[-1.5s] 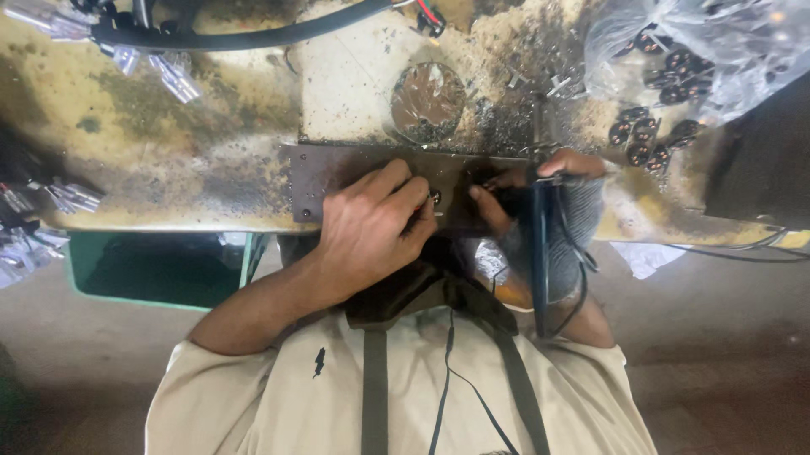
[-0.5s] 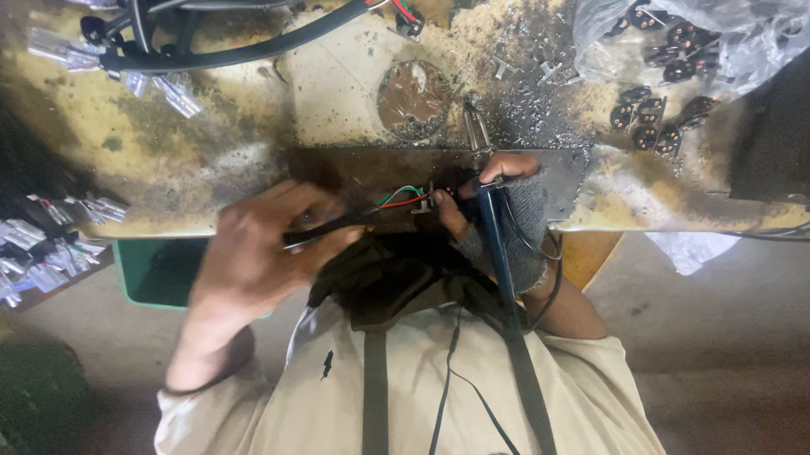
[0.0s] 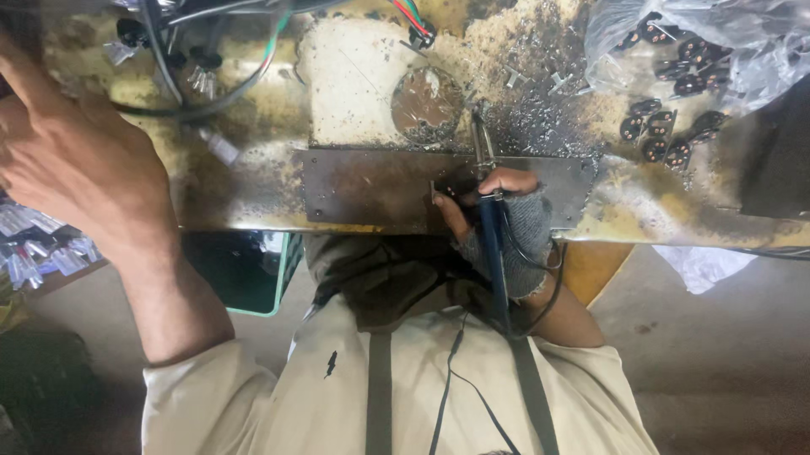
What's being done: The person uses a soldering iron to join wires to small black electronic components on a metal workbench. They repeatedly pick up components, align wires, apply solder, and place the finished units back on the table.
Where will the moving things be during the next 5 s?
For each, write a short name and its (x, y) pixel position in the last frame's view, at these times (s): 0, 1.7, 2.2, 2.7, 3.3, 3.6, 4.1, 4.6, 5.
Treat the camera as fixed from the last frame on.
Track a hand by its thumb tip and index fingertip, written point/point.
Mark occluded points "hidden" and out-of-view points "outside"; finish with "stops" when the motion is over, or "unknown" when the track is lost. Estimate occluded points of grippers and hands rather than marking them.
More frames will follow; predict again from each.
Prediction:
blue-handled soldering iron: (490, 221) (487, 223) (488, 228) (562, 215) (523, 224) (518, 219) (522, 225) (524, 236) (511, 237)
black cable with soldered connector: (190, 112) (253, 7) (253, 7) (253, 7) (253, 7) hidden hidden hidden hidden
black cable with loose red and green wires: hidden hidden hidden (454, 226) (428, 219) (437, 216) (409, 209) (412, 225) (393, 183)
right hand: (444, 195)/(490, 183) (447, 189)/(484, 185) (447, 197)/(489, 188) (513, 193)/(553, 186) (464, 215)/(488, 201) (462, 206)/(514, 182) (464, 214)/(519, 197) (465, 203)/(474, 202) (462, 209)/(491, 202)

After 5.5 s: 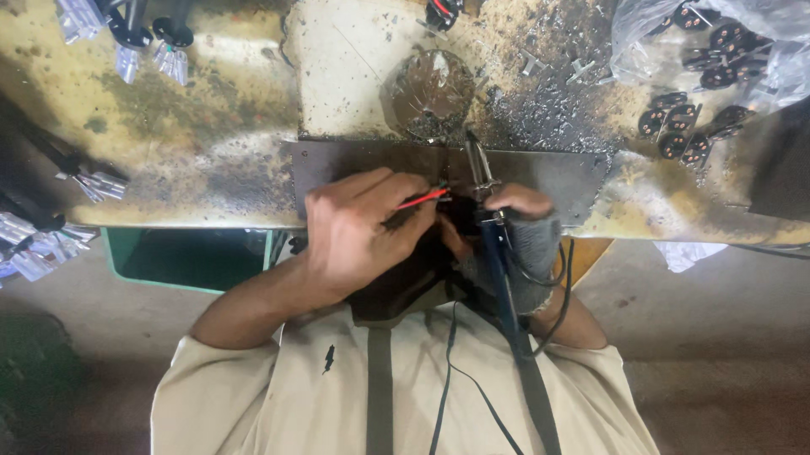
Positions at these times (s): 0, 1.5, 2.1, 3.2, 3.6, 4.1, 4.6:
blue-handled soldering iron: (494, 236) (541, 269) (519, 279) (540, 276) (498, 251) (487, 251) (500, 232)
left hand: (427, 194)/(420, 184) (435, 209)/(423, 203) (438, 209)/(425, 197) (438, 207)/(421, 202) (437, 204)/(422, 198) (437, 204)/(421, 199) (434, 210)/(420, 195)
right hand: (455, 224)/(484, 206) (511, 238)/(531, 229) (506, 249)/(525, 247) (518, 245)/(536, 240) (488, 250)/(491, 238) (479, 255)/(470, 245) (452, 198)/(495, 194)

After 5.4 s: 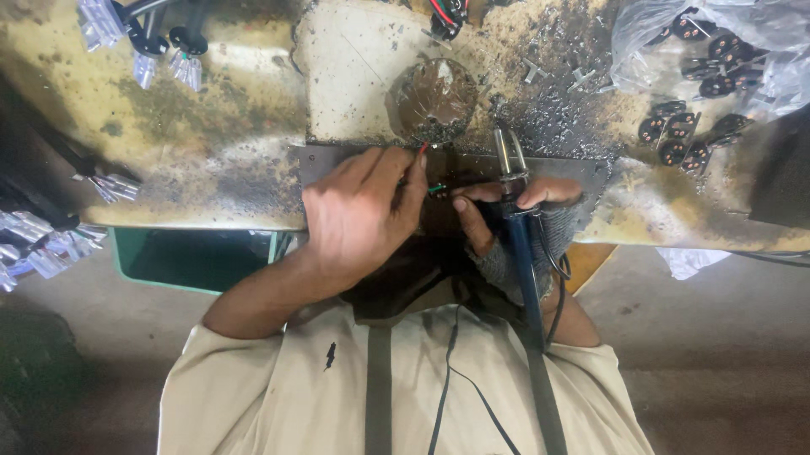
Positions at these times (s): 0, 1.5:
blue-handled soldering iron: (519, 230) (497, 245)
black cable with loose red and green wires: (415, 167) (429, 213)
left hand: (420, 164)/(410, 168) (426, 218)/(422, 206)
right hand: (461, 200)/(474, 200) (455, 233)/(480, 214)

